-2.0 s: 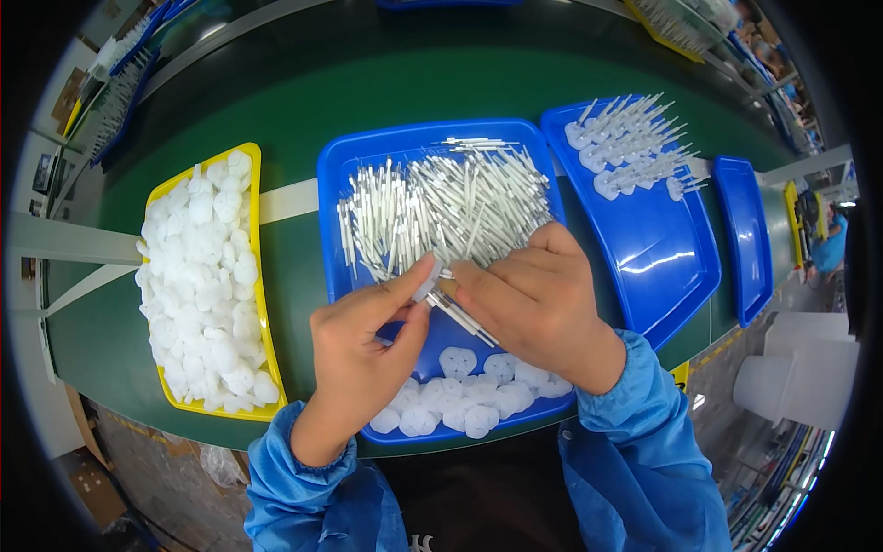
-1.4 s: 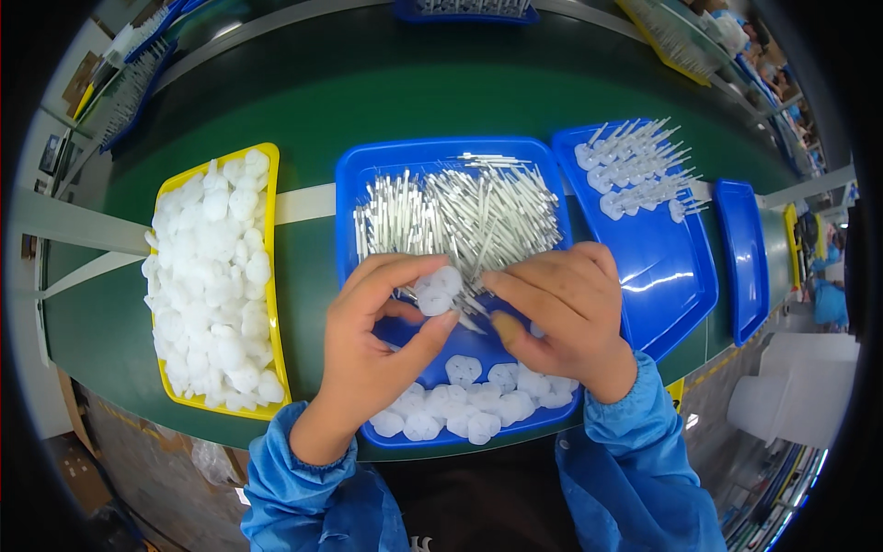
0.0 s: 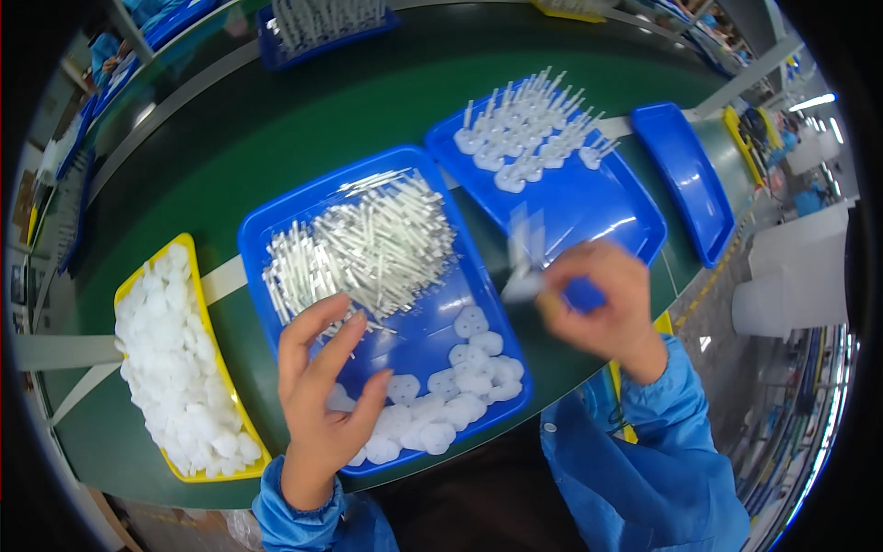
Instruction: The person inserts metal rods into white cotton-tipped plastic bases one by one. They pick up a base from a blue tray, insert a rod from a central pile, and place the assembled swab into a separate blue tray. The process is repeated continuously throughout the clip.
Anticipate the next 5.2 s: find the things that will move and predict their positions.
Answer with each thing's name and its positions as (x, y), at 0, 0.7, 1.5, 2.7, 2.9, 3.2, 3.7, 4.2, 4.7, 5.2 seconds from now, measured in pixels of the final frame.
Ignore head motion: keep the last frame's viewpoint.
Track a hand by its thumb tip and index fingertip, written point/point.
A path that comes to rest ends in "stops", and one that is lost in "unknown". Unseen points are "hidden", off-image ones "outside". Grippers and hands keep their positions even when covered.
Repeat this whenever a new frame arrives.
white plastic base with rods: (523, 286) (586, 164) stops
white plastic base: hidden hidden hidden (336, 389) (333, 386) (335, 322) (322, 298) (325, 298) (346, 308) (352, 317)
thin white metal rod: hidden hidden (405, 252) (419, 320) (431, 308) (369, 332) (374, 305) (380, 299) (383, 302) (395, 307)
left hand: (377, 375)/(361, 318) (369, 356)/(375, 325) (354, 333)/(344, 309) (315, 408)/(318, 370) (316, 412)/(317, 386) (346, 337)/(333, 293) (330, 316)/(312, 272) (332, 318)/(314, 275) (352, 326)/(337, 284) (356, 337)/(343, 295)
right hand: (540, 290)/(546, 282) (584, 207)/(583, 182) (395, 253)/(394, 246) (418, 329)/(412, 319) (427, 321)/(421, 307) (386, 337)/(363, 326) (385, 318)/(371, 301) (390, 314)/(379, 300) (379, 324)/(380, 315) (381, 314)/(370, 304)

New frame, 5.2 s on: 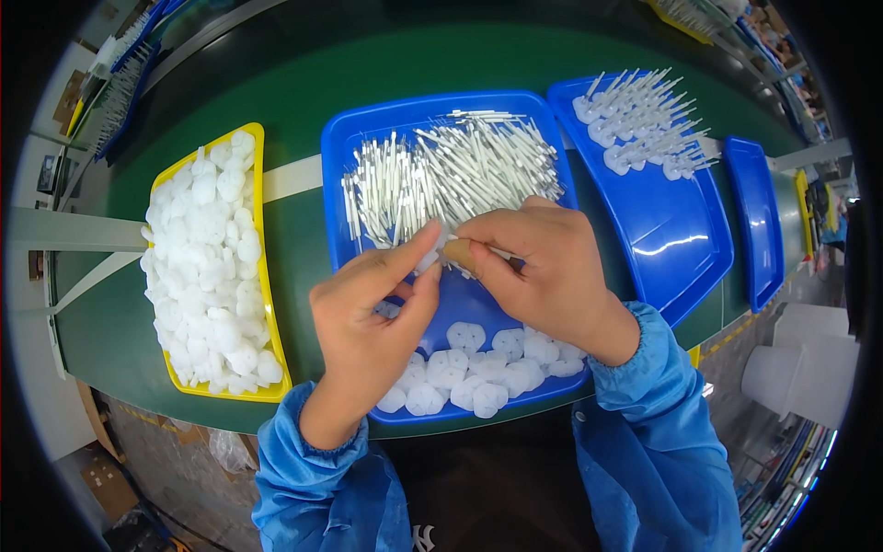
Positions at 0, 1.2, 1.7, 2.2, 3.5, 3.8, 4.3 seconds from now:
white plastic base: (433, 250) (436, 255) (414, 236) (408, 234) (422, 251) (421, 253) (430, 251)
thin white metal rod: (486, 250) (459, 274) (444, 285) (441, 279) (464, 286) stops
thin white metal rod: hidden hidden hidden (470, 169) (471, 251) (454, 246) (448, 265)
left hand: (430, 273)/(433, 223) (444, 286)/(449, 237) (414, 250)/(415, 198) (409, 245)/(412, 199) (420, 268)/(426, 222) (420, 274)/(425, 226) (443, 279)/(425, 221)
right hand: (467, 253)/(460, 240) (515, 280)/(493, 265) (494, 161)/(498, 164) (472, 167)/(476, 161) (451, 259)/(460, 252) (458, 259)/(456, 250) (476, 261)/(462, 225)

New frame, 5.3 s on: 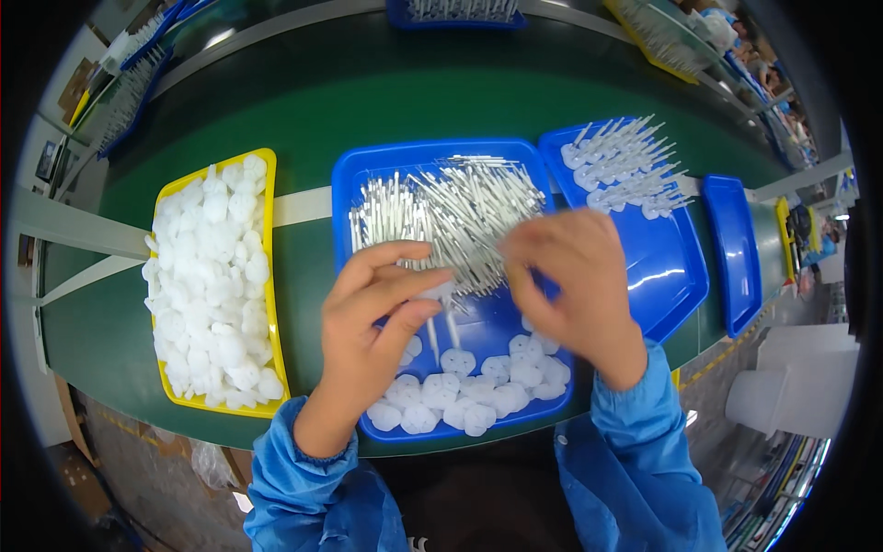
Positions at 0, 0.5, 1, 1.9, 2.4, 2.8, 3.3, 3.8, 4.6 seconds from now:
white plastic base: (433, 288) (411, 263) (413, 266) (408, 260) (425, 271) (432, 279) (432, 282) (426, 284) (461, 309)
thin white metal rod: (451, 326) (429, 308) (429, 308) (429, 314) (449, 320) (456, 321) (463, 325) hidden hidden
thin white metal rod: (432, 331) (447, 297) (450, 299) (447, 310) (457, 313) (464, 314) (472, 321) hidden hidden
thin white metal rod: hidden hidden (485, 216) (471, 284) (476, 286) (452, 278) (454, 277) hidden hidden
left hand: (434, 302)/(441, 270) (402, 290)/(415, 228) (403, 298)/(418, 227) (403, 288)/(405, 236) (406, 301)/(422, 252) (415, 304)/(430, 258) (425, 311)/(431, 257) (443, 314)/(430, 252) (448, 330)/(463, 271)
right hand: (514, 264)/(506, 252) (499, 184)/(506, 182) (483, 235)/(493, 223) (465, 295)/(457, 269) (455, 292)/(457, 278) (452, 290)/(464, 281) (454, 293)/(461, 280) (474, 314)/(445, 289) (475, 311)/(471, 290)

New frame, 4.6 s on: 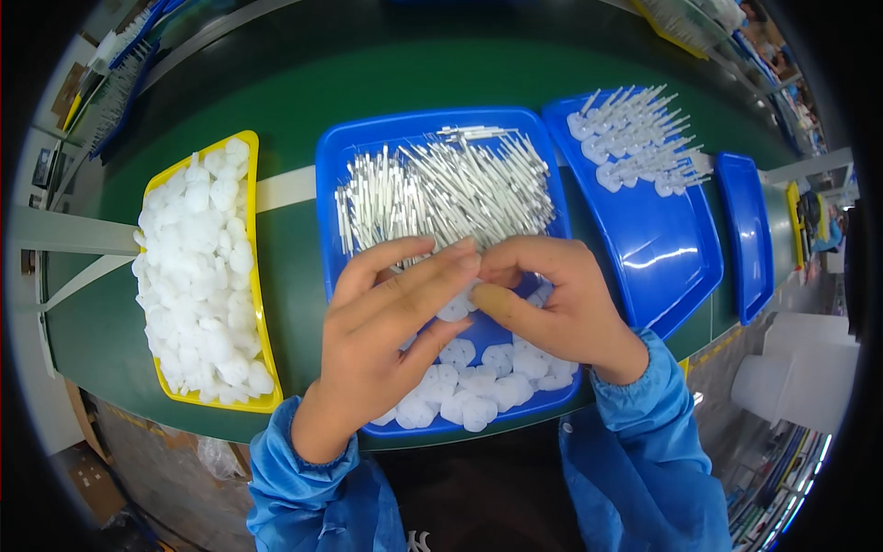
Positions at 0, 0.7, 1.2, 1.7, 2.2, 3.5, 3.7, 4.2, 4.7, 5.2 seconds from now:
white plastic base: (458, 299) (485, 321) (632, 239) (654, 195) stops
heap of white plastic bases: (472, 385) (472, 385) (472, 385) (472, 385) (472, 385) (467, 391) (461, 390) (468, 378) (466, 366) (466, 374)
thin white metal rod: hidden hidden hidden hidden hidden (437, 306) (437, 306) (437, 306) (441, 304) (447, 284)
left hand: (447, 319)/(462, 254) (454, 333)/(476, 300) (415, 312)/(434, 293) (416, 321)/(430, 308) (386, 133)/(394, 96) (386, 360)/(395, 334) (401, 363)/(401, 320) (463, 412)/(460, 343) (440, 375)/(435, 324) (426, 375)/(431, 333)
right hand: (476, 299)/(472, 275) (507, 322)/(510, 312) (627, 252)/(636, 245) (651, 234)/(653, 213) (591, 396)/(593, 387) (548, 375)/(538, 340) (516, 396)/(502, 354) (496, 408)/(482, 351) (488, 333)/(494, 302) (454, 294)/(451, 273)

